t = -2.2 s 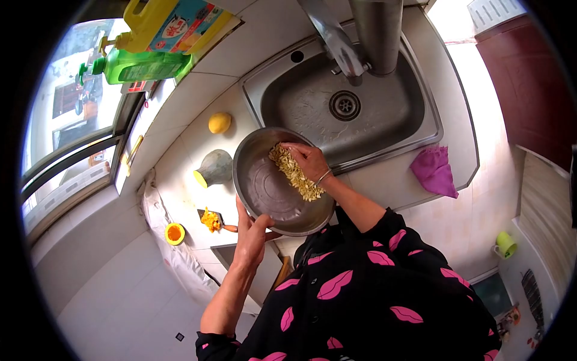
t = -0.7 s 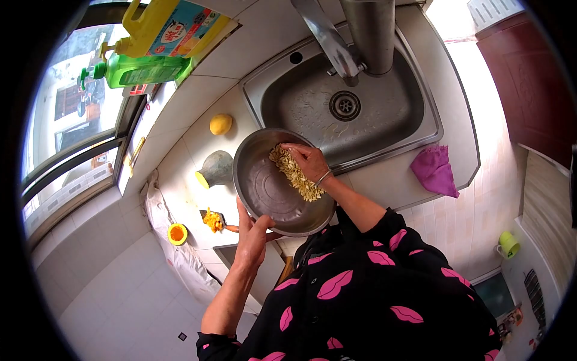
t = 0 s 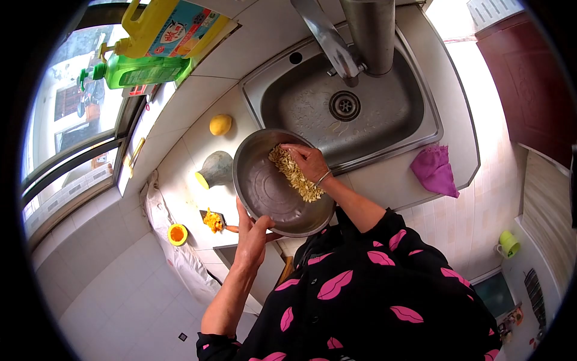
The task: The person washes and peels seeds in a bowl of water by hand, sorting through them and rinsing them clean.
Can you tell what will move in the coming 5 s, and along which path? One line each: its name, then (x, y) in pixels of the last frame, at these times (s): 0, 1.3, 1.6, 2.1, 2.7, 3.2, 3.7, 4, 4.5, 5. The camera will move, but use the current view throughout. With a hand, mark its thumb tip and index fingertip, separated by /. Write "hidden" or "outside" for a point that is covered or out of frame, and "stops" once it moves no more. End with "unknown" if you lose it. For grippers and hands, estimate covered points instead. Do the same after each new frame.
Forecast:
stainless steel bowl: (284, 182) (284, 181) (284, 181) (285, 180) (285, 181) (286, 181) (280, 185) (271, 199) (269, 209) (267, 209)
pile of pumpkin seeds: (294, 174) (294, 173) (294, 173) (295, 172) (295, 172) (297, 174) (297, 171) (277, 185) (269, 195) (266, 207)
left hand: (269, 222)/(249, 191) (270, 221)/(249, 188) (270, 221)/(249, 189) (270, 220)/(249, 188) (270, 219)/(243, 188) (271, 221)/(251, 189) (263, 231)/(258, 206) (259, 242)/(255, 219) (261, 249)/(255, 226) (261, 251)/(256, 229)
right hand: (290, 151)/(284, 147) (290, 150)/(285, 146) (291, 150)/(285, 145) (291, 149)/(285, 145) (291, 149)/(286, 145) (292, 150)/(288, 146) (278, 213)/(268, 199) (268, 225)/(259, 215) (278, 217)/(272, 198) (282, 221)/(279, 215)

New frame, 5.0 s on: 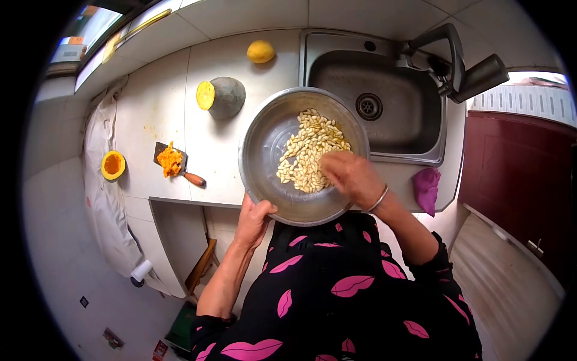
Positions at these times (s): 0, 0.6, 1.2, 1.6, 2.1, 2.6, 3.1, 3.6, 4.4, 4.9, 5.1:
stainless steel bowl: (304, 156) (307, 156) (306, 151) (334, 143) (343, 139) (339, 140) (353, 132) (363, 122) (394, 114) (406, 119) (401, 117)
pile of pumpkin seeds: (311, 152) (316, 146) (317, 146) (344, 139) (355, 137) (353, 138) (365, 130) (375, 121) (402, 116) stops
chrome faucet lever: (416, 68) (416, 68) (416, 68) (416, 68) (416, 68) (416, 68) (416, 68) (416, 68) (408, 76) stops
left hand: (272, 207)/(268, 178) (275, 203)/(272, 175) (274, 198)/(273, 172) (297, 187)/(298, 161) (306, 182)/(304, 154) (302, 182)/(301, 156) (321, 163)/(318, 138) (334, 150)/(329, 128) (367, 132)/(363, 112) (380, 135)/(377, 118) (376, 134)/(374, 120)
right hand: (329, 174)/(326, 166) (322, 175)/(321, 168) (344, 156)/(338, 145) (362, 152)/(365, 146) (380, 146)/(377, 145) (405, 132)/(398, 133) (420, 119)/(412, 115) (414, 126)/(417, 120) (424, 99)/(424, 86) (406, 126)/(409, 112) (405, 137)/(402, 129)

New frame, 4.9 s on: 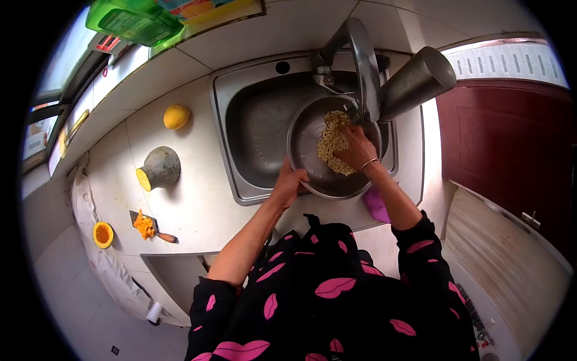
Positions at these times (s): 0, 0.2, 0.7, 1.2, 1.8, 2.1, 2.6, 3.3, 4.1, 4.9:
pile of pumpkin seeds: (334, 143) (331, 144) (326, 147) (320, 145) (318, 142) (326, 137) (321, 145) (325, 138) stops
left hand: (305, 176)/(302, 154) (301, 175)/(299, 157) (296, 181)/(295, 160) (297, 181)/(297, 162) (296, 179)/(297, 159) (297, 179)/(298, 158) (293, 179)/(294, 158) (298, 180)/(298, 160) (294, 175)/(296, 158) (293, 180)/(295, 156)
right hand: (341, 149)/(343, 130) (344, 159)/(341, 149) (340, 157)/(339, 145) (327, 146)/(323, 136) (329, 162)/(322, 148) (322, 163)/(312, 150) (342, 161)/(335, 148) (341, 141)/(340, 131) (345, 132)/(345, 126) (345, 148)/(344, 142)

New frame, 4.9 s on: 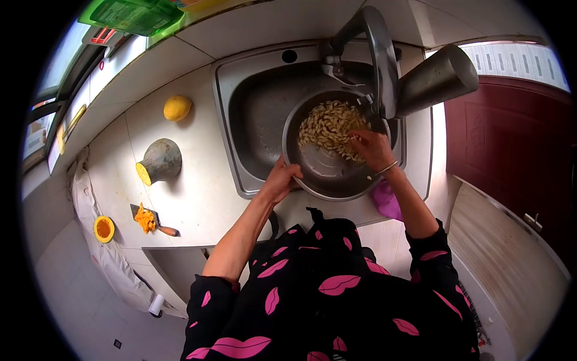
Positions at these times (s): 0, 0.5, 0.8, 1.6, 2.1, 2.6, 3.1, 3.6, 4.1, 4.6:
stainless steel bowl: (336, 144) (335, 146) (336, 147) (335, 144) (339, 139) (340, 141) (332, 157) (275, 192) (223, 211) (209, 204)
pile of pumpkin seeds: (332, 129) (332, 134) (332, 134) (334, 136) (335, 129) (338, 133) (324, 149) (271, 187) (219, 206) (203, 197)
chrome faucet lever: (343, 81) (343, 81) (343, 81) (343, 81) (347, 75) (347, 68) stops
left hand: (299, 174)/(301, 149) (299, 175)/(302, 158) (298, 176)/(302, 158) (298, 173)/(300, 149) (302, 167)/(304, 146) (303, 169)/(306, 147) (290, 187)/(293, 162) (244, 227)/(245, 202) (211, 243)/(209, 224) (200, 235)/(197, 215)
right hand: (353, 142)/(352, 135) (344, 165)/(345, 159) (350, 155)/(352, 154) (375, 107)/(377, 100) (381, 80)/(370, 71) (387, 101)/(388, 91) (341, 154)/(342, 144) (282, 187)/(282, 187) (232, 209)/(234, 210) (216, 209)/(216, 209)

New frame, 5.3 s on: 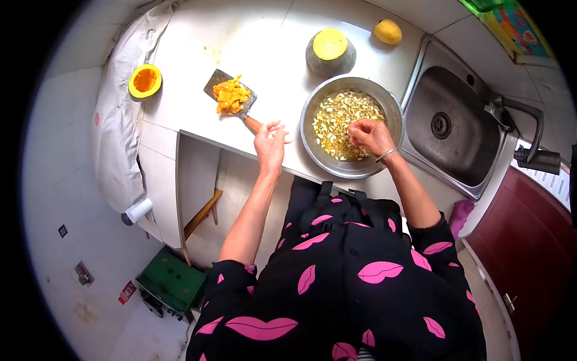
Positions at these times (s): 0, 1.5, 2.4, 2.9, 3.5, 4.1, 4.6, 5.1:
left hand: (285, 128)/(282, 120) (236, 98)/(235, 95) (307, 125)/(309, 118) (314, 131)/(315, 125) (321, 133)/(323, 126) (337, 136)/(337, 128) (324, 133)/(324, 130) (324, 131)/(325, 128)
right hand: (352, 128)/(350, 132) (361, 116)/(354, 119) (380, 128)/(380, 125) (360, 129)/(361, 127) (345, 127)/(344, 130) (347, 132)/(335, 136) (351, 115)/(354, 110) (355, 114)/(347, 115)

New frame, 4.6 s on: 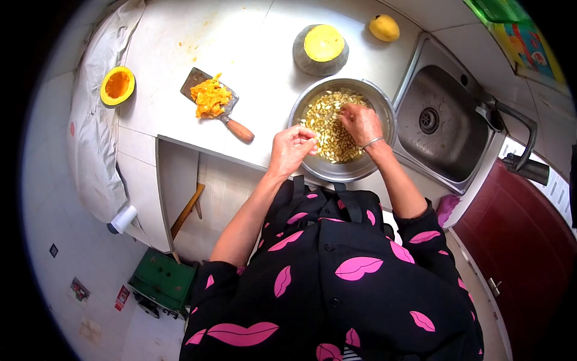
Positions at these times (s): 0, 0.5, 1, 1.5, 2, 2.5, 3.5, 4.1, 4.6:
left hand: (315, 140)/(315, 137) (315, 139)/(315, 134) (325, 139)/(326, 133) (325, 136)/(324, 130) (324, 134)/(319, 131) (232, 112)/(231, 107) (203, 99)/(202, 93) (275, 126)/(279, 118) (328, 143)/(334, 135)
right hand: (342, 118)/(345, 112) (347, 118)/(337, 118) (348, 126)/(337, 126) (346, 131)/(332, 122) (338, 136)/(326, 123) (348, 134)/(344, 125) (337, 115)/(337, 93) (349, 130)/(345, 125) (354, 135)/(346, 122)

